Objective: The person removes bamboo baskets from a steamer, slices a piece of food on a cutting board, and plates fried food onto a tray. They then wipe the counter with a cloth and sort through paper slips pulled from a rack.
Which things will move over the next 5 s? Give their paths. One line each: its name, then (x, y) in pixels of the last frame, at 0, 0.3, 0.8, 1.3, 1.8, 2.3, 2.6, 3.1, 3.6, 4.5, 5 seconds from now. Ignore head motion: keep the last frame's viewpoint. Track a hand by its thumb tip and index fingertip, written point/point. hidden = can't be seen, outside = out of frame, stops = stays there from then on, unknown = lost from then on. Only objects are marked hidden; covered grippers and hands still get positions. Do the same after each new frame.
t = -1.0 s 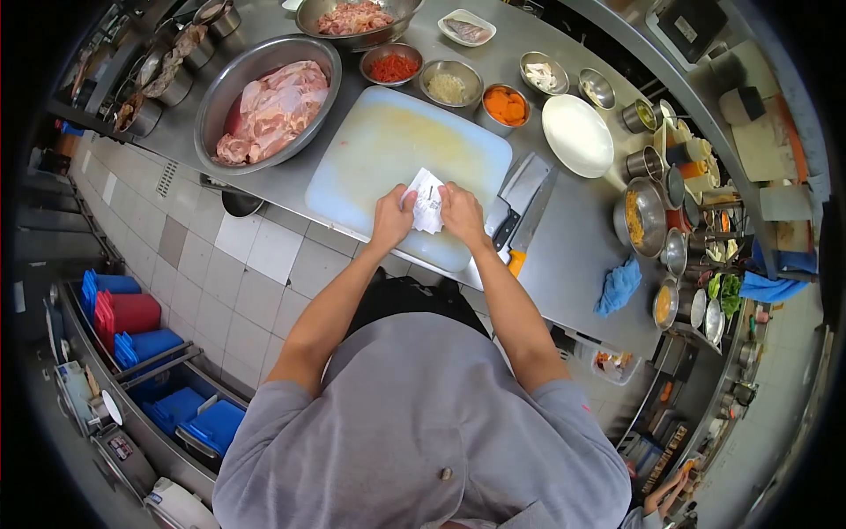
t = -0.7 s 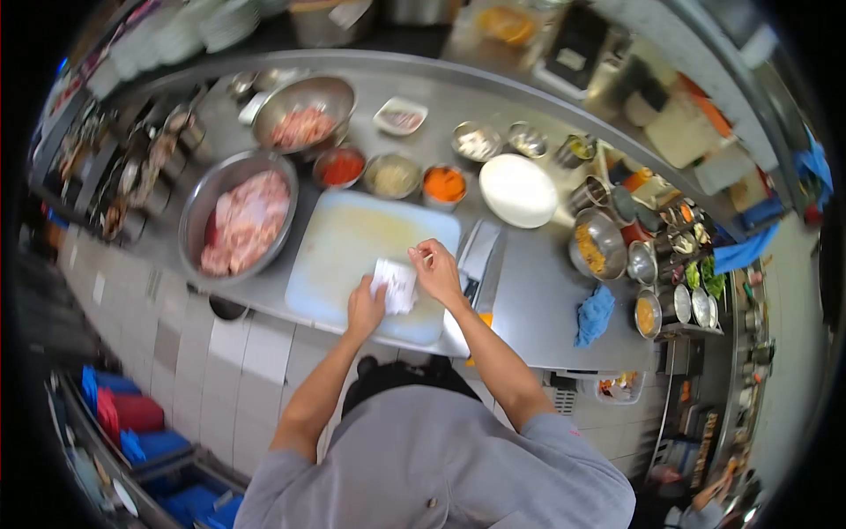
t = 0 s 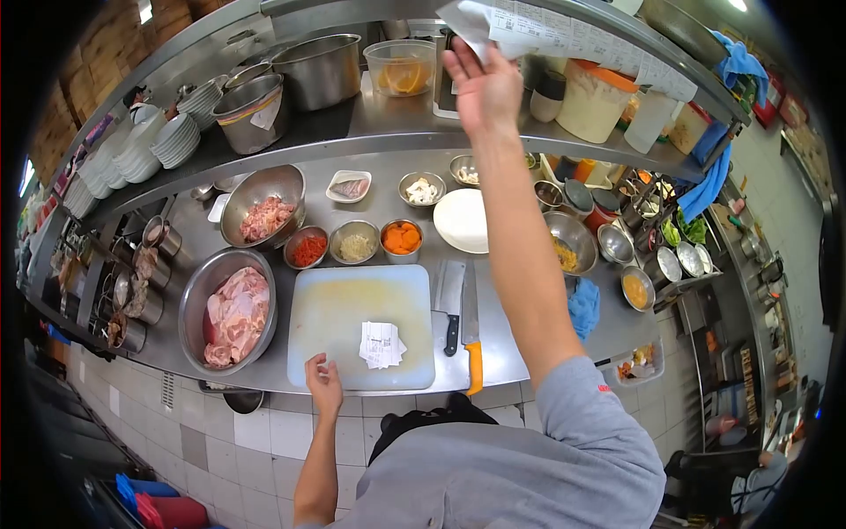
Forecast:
bunch of white paper slips: (486, 26) (523, 32) (366, 198) (346, 286) (378, 342) hidden hidden hidden hidden hidden hidden
bunch of white paper slips: (598, 45) (598, 45) (598, 45) (598, 45) (598, 45) (598, 45) (598, 45) (626, 62) (476, 117) (338, 311) (378, 345)
left hand: (332, 365)/(325, 356) (323, 370)/(318, 363) (328, 270)/(332, 252) (324, 287)/(333, 277) (364, 348)/(365, 355) (350, 361)/(343, 354) (346, 362)/(342, 357) (350, 370)/(347, 368) (379, 304)/(358, 272) (322, 311)/(328, 308) (358, 355)/(346, 348)
right hand: (490, 46)/(483, 34) (558, 43)/(537, 26) (387, 200)/(383, 192) (364, 284)/(359, 277) (387, 330)/(394, 332) (442, 208)/(444, 195) (574, 43)/(559, 38) (640, 75)/(624, 61) (506, 130)/(497, 134) (363, 299)/(365, 304) (411, 298)/(412, 291)

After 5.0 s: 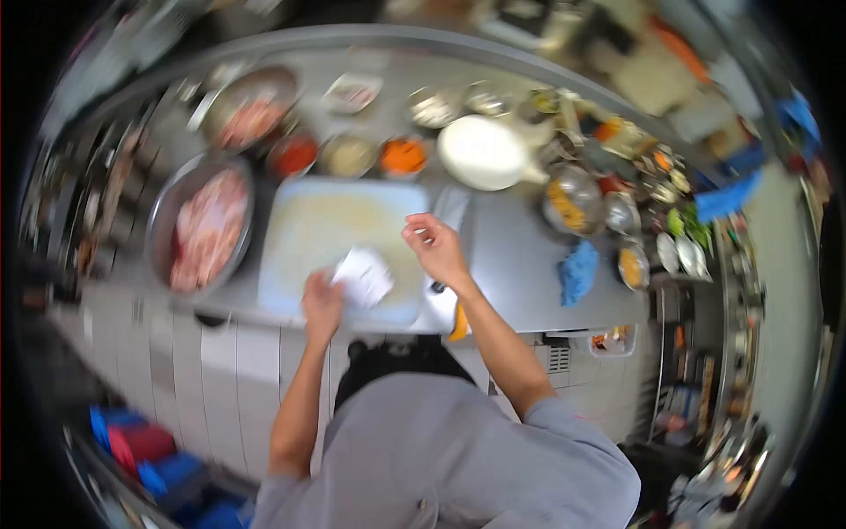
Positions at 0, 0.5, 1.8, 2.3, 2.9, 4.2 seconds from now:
stack of white paper slips: (367, 280) (367, 280) (367, 280) (367, 280) (367, 280) (427, 133)
bunch of white paper slips: hidden (738, 90) (457, 144) (331, 231) (334, 249) hidden
left hand: (339, 284)/(326, 275) (309, 305)/(307, 301) (346, 245)/(349, 218) (303, 220)/(320, 217) (309, 238)/(318, 237) (399, 79)/(395, 103)
right hand: (411, 228)/(412, 220) (752, 114)/(751, 115) (485, 149)/(481, 128) (356, 222)/(361, 237) (359, 233)/(376, 248) (520, 257)/(491, 254)

